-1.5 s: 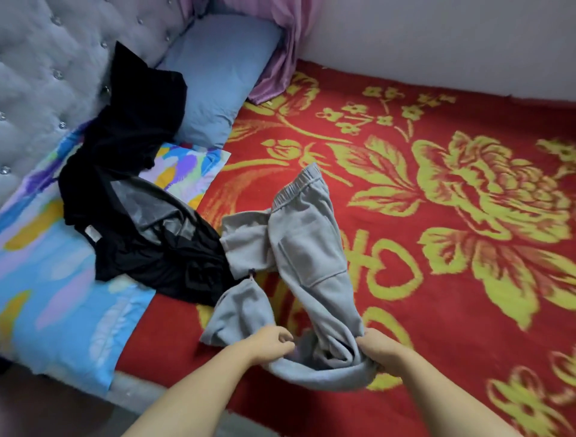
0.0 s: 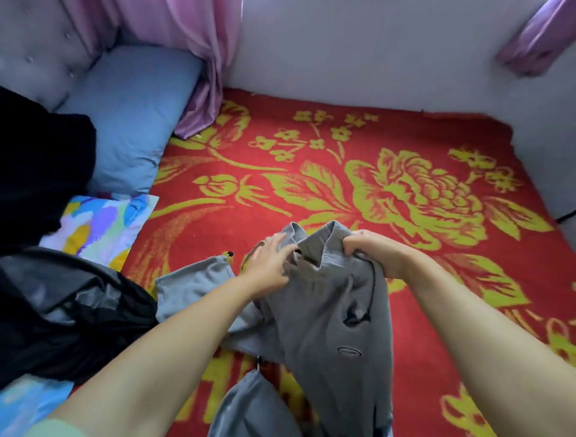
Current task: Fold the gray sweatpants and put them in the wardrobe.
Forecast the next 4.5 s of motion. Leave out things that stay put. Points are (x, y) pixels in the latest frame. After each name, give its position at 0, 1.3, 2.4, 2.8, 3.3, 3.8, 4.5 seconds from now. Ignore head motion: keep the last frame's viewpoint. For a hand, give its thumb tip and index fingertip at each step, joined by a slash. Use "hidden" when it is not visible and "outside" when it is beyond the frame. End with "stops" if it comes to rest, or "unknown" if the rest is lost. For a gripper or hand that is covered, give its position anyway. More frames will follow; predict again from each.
gray sweatpants: (324, 338) hidden hidden outside hidden hidden hidden
right hand: (345, 257)/(351, 252) outside unknown

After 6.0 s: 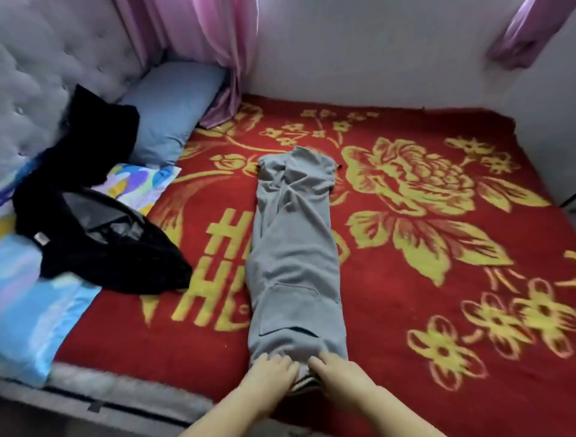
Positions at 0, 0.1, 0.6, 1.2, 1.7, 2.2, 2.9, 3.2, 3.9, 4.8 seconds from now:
gray sweatpants: (295, 257) (295, 259) (297, 276) (300, 241) (302, 216) (301, 190) (285, 218) (285, 234) (286, 259) (287, 285)
left hand: (281, 377)/(287, 373) (281, 375)/(289, 365) (301, 396)/(289, 395) (281, 216)/(274, 223) (292, 188)/(289, 188) (280, 146)/(285, 146) (266, 206)/(257, 208) (252, 212)/(250, 220) (259, 271)/(238, 263) (283, 419)/(273, 418)
right hand: (314, 376)/(308, 366) (316, 378)/(313, 364) (305, 412)/(307, 408) (324, 216)/(338, 215) (323, 179)/(322, 185) (316, 141)/(311, 134) (304, 201)/(311, 199) (307, 204)/(315, 202) (318, 268)/(336, 261) (320, 420)/(336, 410)

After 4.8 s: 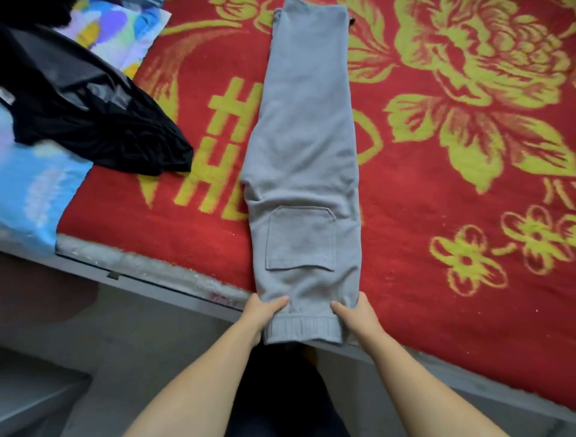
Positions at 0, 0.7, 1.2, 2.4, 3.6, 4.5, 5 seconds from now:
gray sweatpants: (304, 171) (302, 180) (304, 154) (306, 160) (302, 159) (296, 186) (299, 130)
left hand: (290, 299)/(280, 297) (264, 247)/(259, 254) (293, 249)/(289, 215) (242, 152)/(254, 163) (258, 232)/(264, 236) (250, 220)/(279, 213) (277, 89)/(279, 76)
right hand: (327, 304)/(342, 297) (354, 257)/(349, 257) (311, 260)/(309, 220) (354, 160)/(344, 161) (333, 223)/(324, 226) (326, 224)/(308, 216) (328, 92)/(323, 78)

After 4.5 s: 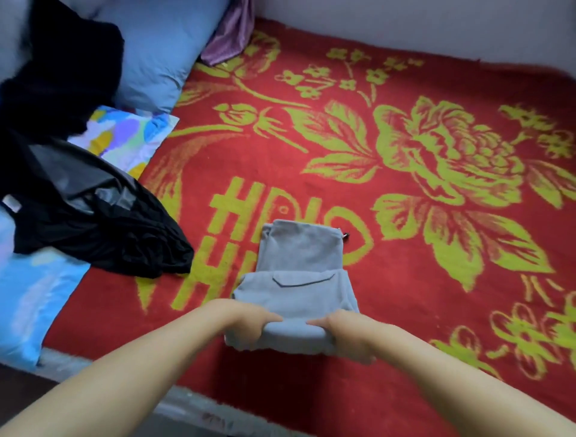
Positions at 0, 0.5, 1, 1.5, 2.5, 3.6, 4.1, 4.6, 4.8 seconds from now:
gray sweatpants: (297, 297) (293, 215) (291, 205) (291, 199) outside hidden outside outside outside
left hand: (252, 336)/(280, 323) (276, 193)/(278, 179) (273, 296)/(287, 242) (268, 256)/(281, 229) outside outside outside outside outside
right hand: (328, 342)/(309, 330) (322, 197)/(318, 183) (324, 269)/(302, 241) (326, 247)/(315, 230) outside outside outside outside outside

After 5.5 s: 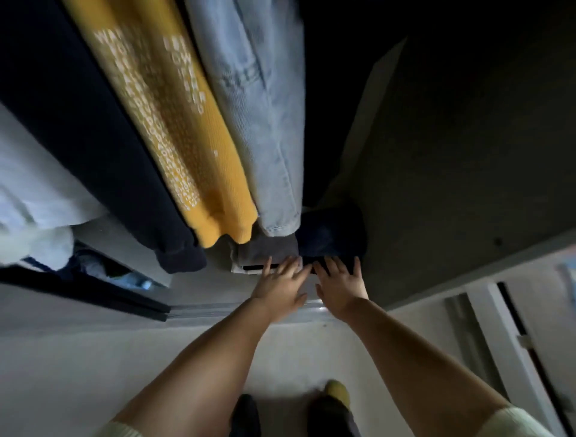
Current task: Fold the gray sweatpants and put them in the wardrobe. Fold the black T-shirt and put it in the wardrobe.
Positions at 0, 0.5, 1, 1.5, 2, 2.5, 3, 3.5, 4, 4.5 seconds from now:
left hand: (307, 291)/(310, 259) (384, 340)/(384, 303) outside outside outside outside outside outside outside outside
right hand: (316, 282)/(315, 255) (429, 344)/(434, 331) outside outside outside outside outside outside outside outside

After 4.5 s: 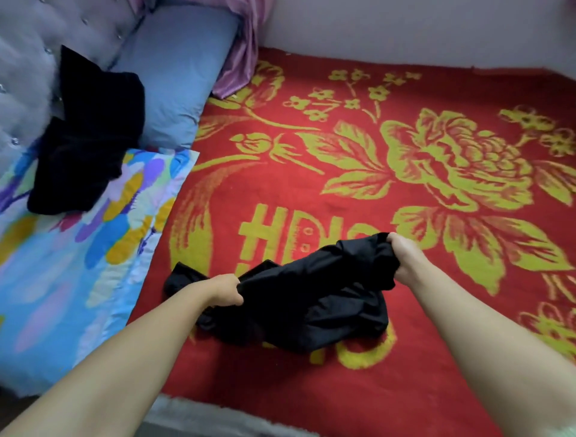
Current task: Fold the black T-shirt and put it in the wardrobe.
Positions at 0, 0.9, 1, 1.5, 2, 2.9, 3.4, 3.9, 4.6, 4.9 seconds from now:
black T-shirt with gray square print: (301, 293) (294, 300) (297, 300) (302, 269) (330, 242) (303, 30) (278, 160) (279, 240) stops
left hand: (239, 302)/(234, 302) (308, 231)/(305, 245) (313, 234)/(306, 247) (263, 215)/(263, 218) (229, 190)/(232, 190) outside (201, 202)/(218, 188) (210, 312)/(219, 307) (152, 279)/(146, 280) (136, 297)/(134, 298)
right hand: (382, 243)/(374, 242) (303, 256)/(313, 270) (306, 260)/(321, 274) (328, 177)/(321, 197) (404, 136)/(388, 127) outside (391, 168)/(365, 168) (355, 302)/(342, 292) (369, 247)/(367, 249) (354, 238)/(373, 257)

